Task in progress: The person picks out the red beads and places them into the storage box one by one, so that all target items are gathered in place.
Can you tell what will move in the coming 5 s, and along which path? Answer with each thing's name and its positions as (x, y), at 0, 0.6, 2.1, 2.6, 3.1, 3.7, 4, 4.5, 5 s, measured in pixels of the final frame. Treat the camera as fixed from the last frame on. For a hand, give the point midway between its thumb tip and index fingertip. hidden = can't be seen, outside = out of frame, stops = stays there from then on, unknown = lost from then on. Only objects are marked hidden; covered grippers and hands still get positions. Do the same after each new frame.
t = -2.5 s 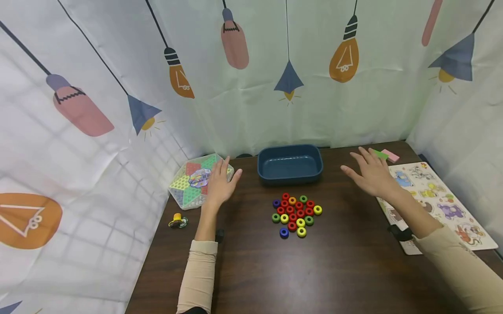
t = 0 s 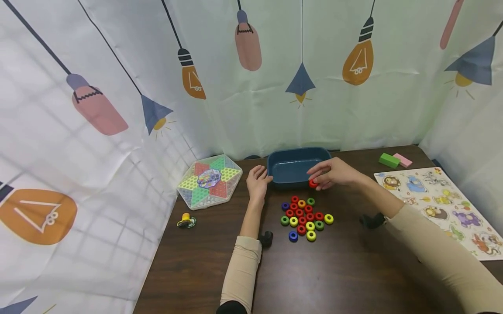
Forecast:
red bead: (313, 184) (284, 163) (279, 169) stops
red bead: (319, 215) (319, 215) (319, 215) (320, 217) (318, 211) (290, 166) (287, 168) stops
right hand: (306, 177) (275, 159) (305, 203) (309, 211) (305, 202) (281, 161) (278, 165) (282, 164) (294, 192)

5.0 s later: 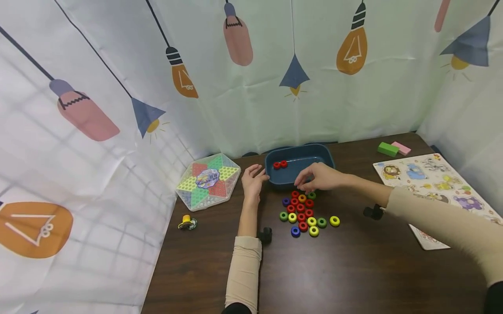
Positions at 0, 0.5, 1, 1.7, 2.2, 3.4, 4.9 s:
red bead: (309, 203) (309, 203) (311, 206) (298, 169) (291, 161) stops
red bead: (309, 213) (309, 213) (309, 213) (309, 213) (309, 213) (309, 213) (297, 160)
right hand: (293, 188) (301, 202) (304, 204) (289, 165) (283, 157) (296, 210) (288, 158)

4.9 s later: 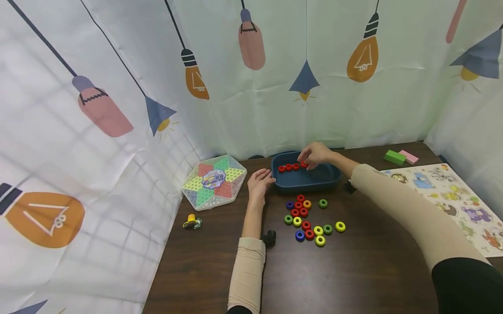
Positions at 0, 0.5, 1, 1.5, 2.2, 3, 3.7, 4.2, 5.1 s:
red bead: (306, 225) (306, 225) (306, 225) (307, 225) (302, 203) (311, 164) stops
red bead: (309, 235) (309, 235) (309, 235) (309, 235) (309, 235) (309, 235) (309, 235) (313, 241) (300, 199)
right hand: (296, 162) (294, 162) (294, 198) (298, 226) (294, 199) (305, 161) (296, 202) (301, 242) (290, 198)

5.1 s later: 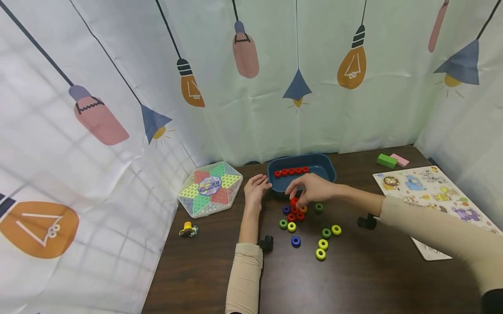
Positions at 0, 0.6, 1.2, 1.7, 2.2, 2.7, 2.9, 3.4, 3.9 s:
red bead: (295, 202) (285, 175) (279, 181) stops
red bead: (300, 215) (300, 215) (300, 215) (300, 215) (300, 215) (299, 218) (296, 209) (287, 174) (285, 179)
right hand: (285, 202) (277, 175) (272, 181) (277, 186) (292, 220) (290, 221) (288, 210) (279, 175) (277, 178)

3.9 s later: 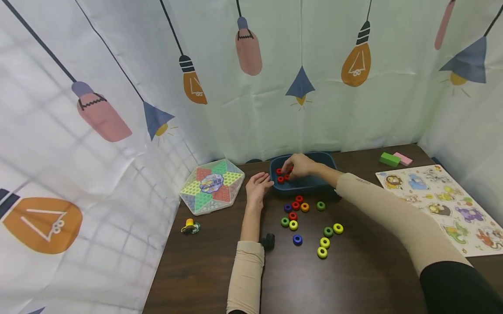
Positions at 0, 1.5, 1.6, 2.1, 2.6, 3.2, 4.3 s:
red bead: (292, 216) (296, 194) (294, 185) (293, 169) (294, 174) stops
red bead: (296, 205) (296, 205) (296, 205) (296, 205) (296, 205) (296, 205) (297, 186)
right hand: (279, 176) (282, 191) (282, 183) (285, 169) (285, 174) (288, 204) (288, 187)

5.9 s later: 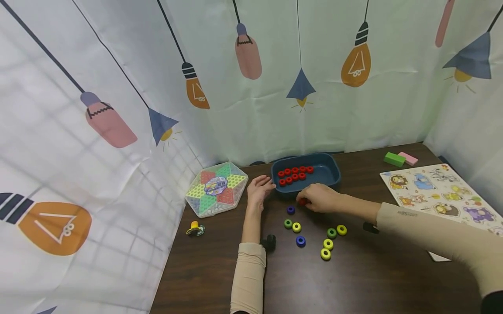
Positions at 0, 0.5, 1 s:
red bead: (302, 201) (299, 202) (306, 171)
right hand: (296, 206) (291, 205) (299, 171)

